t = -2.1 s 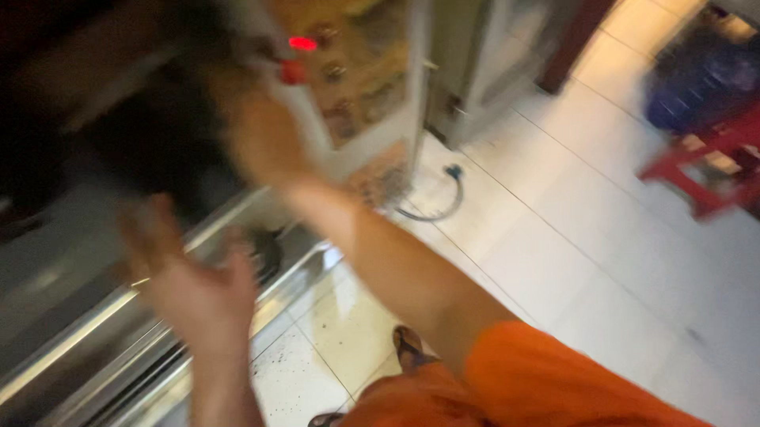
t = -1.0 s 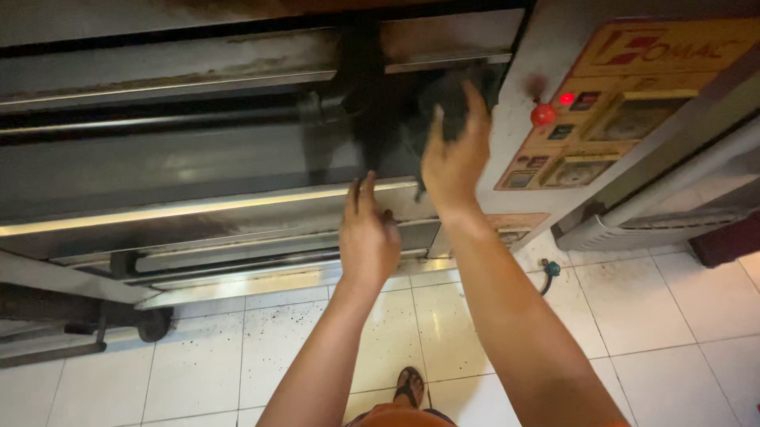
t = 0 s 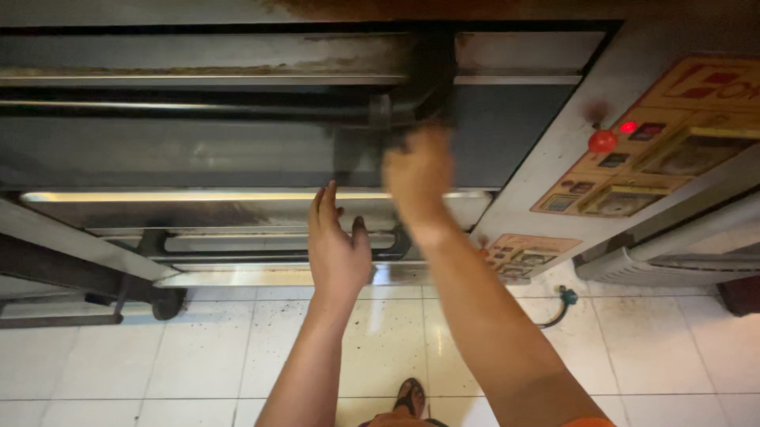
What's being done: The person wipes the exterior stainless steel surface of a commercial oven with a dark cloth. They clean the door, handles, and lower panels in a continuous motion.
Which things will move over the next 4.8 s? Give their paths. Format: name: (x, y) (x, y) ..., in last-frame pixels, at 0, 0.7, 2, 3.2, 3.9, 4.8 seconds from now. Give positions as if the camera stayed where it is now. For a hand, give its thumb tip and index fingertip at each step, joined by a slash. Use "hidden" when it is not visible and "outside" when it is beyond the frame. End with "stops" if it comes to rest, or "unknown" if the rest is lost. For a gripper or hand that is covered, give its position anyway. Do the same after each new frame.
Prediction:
dark cleaning cloth: (410, 133) (343, 176) (434, 197) (401, 203) (255, 200) (264, 201)
left hand: (355, 222)/(329, 181) (327, 257)/(305, 217) (348, 230)/(339, 205) (381, 214)/(378, 215) (251, 222)/(250, 211) (260, 224)/(258, 214)
right hand: (396, 149)/(407, 132) (343, 199)/(327, 166) (431, 215)/(440, 195) (403, 208)/(399, 205) (239, 213)/(246, 212) (266, 216)/(270, 215)

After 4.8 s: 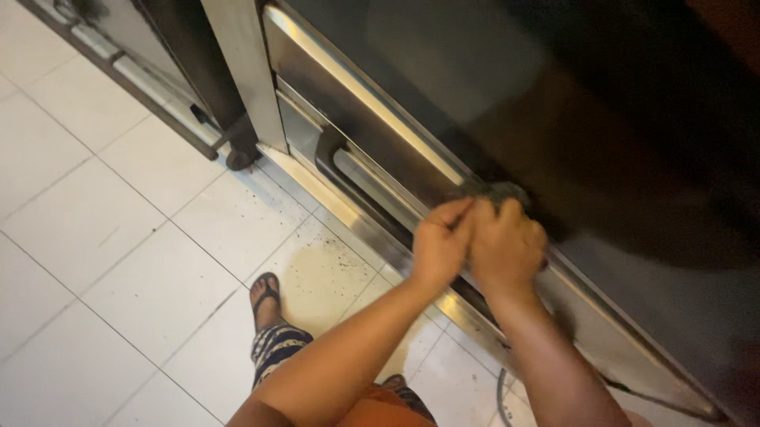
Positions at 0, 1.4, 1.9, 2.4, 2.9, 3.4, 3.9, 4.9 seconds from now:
dark cleaning cloth: (493, 197) (404, 129) (287, 39) (388, 122) (416, 139) (308, 65) (357, 101) (320, 64)
left hand: (474, 214)/(471, 200) (380, 138)/(387, 127) (271, 61)/(281, 47) (377, 144)/(389, 140) (406, 138)/(411, 148) (295, 57)/(304, 72) (347, 103)/(348, 110) (312, 63)/(318, 63)
right hand: (482, 211)/(485, 212) (385, 129)/(390, 147) (269, 49)/(272, 54) (372, 141)/(374, 127) (415, 169)/(424, 151) (314, 94)/(318, 87) (354, 133)/(366, 109) (332, 89)/(342, 86)

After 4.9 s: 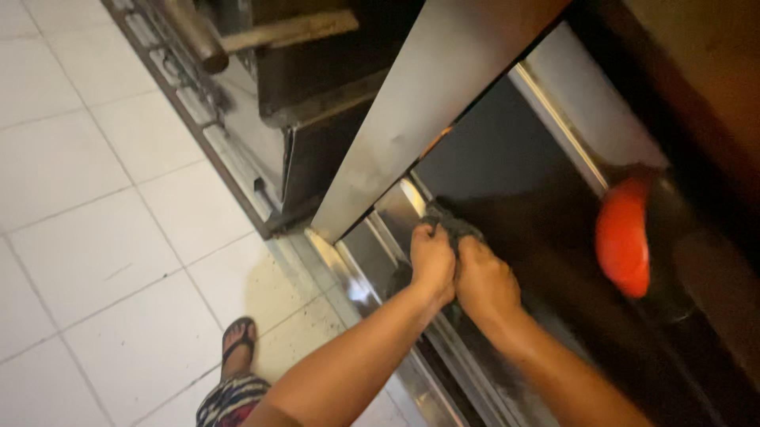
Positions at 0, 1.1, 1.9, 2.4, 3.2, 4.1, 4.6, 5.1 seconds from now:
dark cleaning cloth: (451, 228) (407, 181) (410, 192) (411, 185) (401, 187) (474, 288) (462, 290) (422, 207)
left hand: (442, 223)/(445, 222) (390, 160)/(393, 163) (394, 176)/(395, 183) (398, 180)/(394, 182) (386, 174)/(386, 183) (461, 266)/(453, 268) (439, 259)/(436, 257) (410, 178)/(395, 177)
right hand: (461, 256)/(468, 254) (567, 312)/(591, 279) (599, 290)/(629, 253) (626, 280)/(645, 231) (624, 288)/(634, 238) (612, 297)/(650, 261) (602, 289)/(642, 268) (580, 266)/(624, 235)

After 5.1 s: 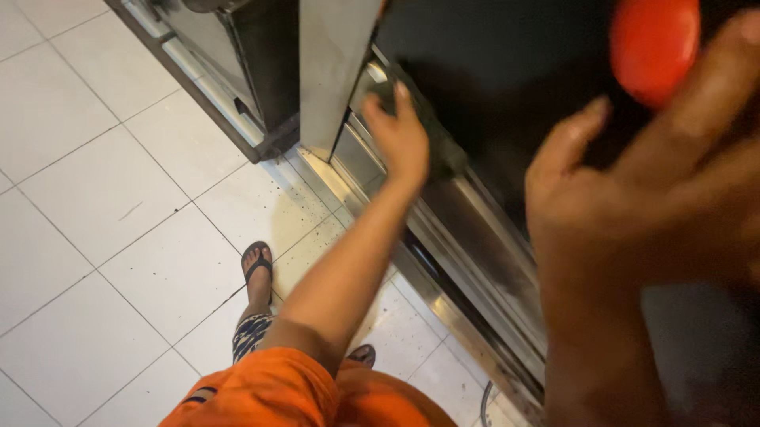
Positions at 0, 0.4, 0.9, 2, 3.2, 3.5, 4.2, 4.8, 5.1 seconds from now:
dark cleaning cloth: (418, 125) (489, 235) (408, 89) (346, 84) outside outside outside outside outside
left hand: (401, 90)/(383, 92) (494, 215)/(477, 200) (404, 27)/outside (418, 10)/outside outside outside outside (729, 325)/outside (698, 272)/outside
right hand: (624, 164)/(710, 103) (644, 114)/(711, 25) (720, 249)/outside (727, 268)/outside outside outside outside outside (755, 290)/outside

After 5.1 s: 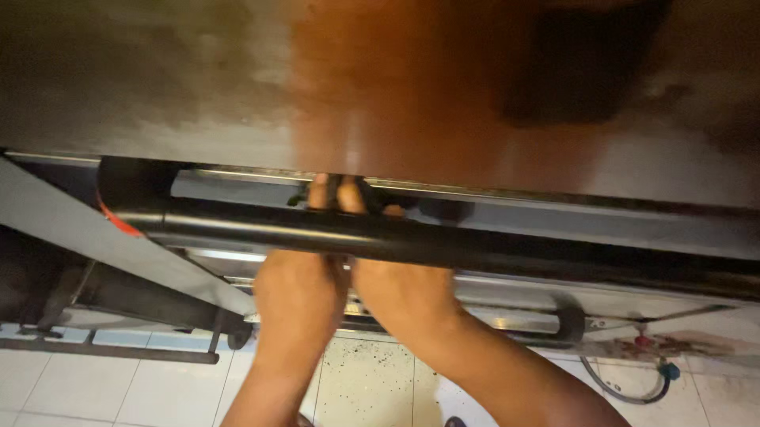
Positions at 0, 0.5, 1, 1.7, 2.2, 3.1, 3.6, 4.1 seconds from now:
dark cleaning cloth: (344, 193) (314, 174) (315, 155) (263, 149) (248, 154) (322, 158) (252, 137) (212, 199)
left hand: (335, 244)/(321, 183) (302, 232)/(295, 180) (305, 217)/(301, 171) (269, 197)/(272, 184) (260, 223)/(261, 226) (303, 203)/(309, 166) (269, 209)/(270, 211) (204, 209)/(192, 188)
right hand: (364, 230)/(352, 186) (327, 209)/(323, 164) (311, 202)/(319, 166) (280, 192)/(278, 153) (263, 186)/(264, 166) (317, 212)/(337, 153) (267, 189)/(262, 146) (223, 197)/(202, 143)

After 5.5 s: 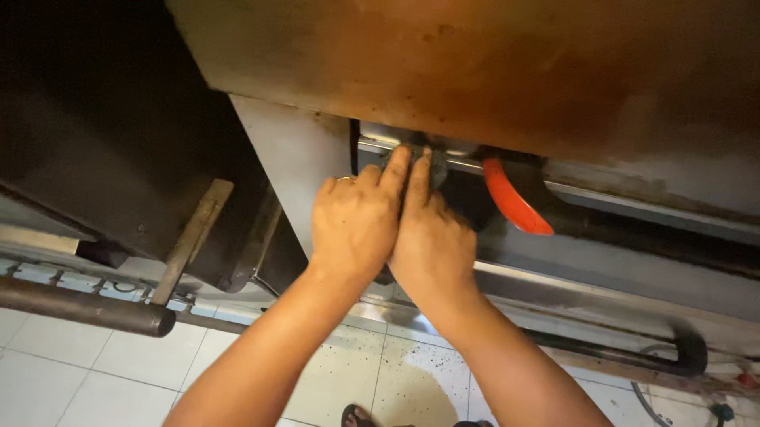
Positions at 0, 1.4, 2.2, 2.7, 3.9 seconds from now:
dark cleaning cloth: (422, 170) (445, 191) outside (758, 347) outside
left hand: (396, 189)/(401, 145) (430, 214)/(422, 171) outside (685, 349)/(710, 302) outside
right hand: (397, 219)/(431, 151) (457, 221)/(445, 177) outside outside outside

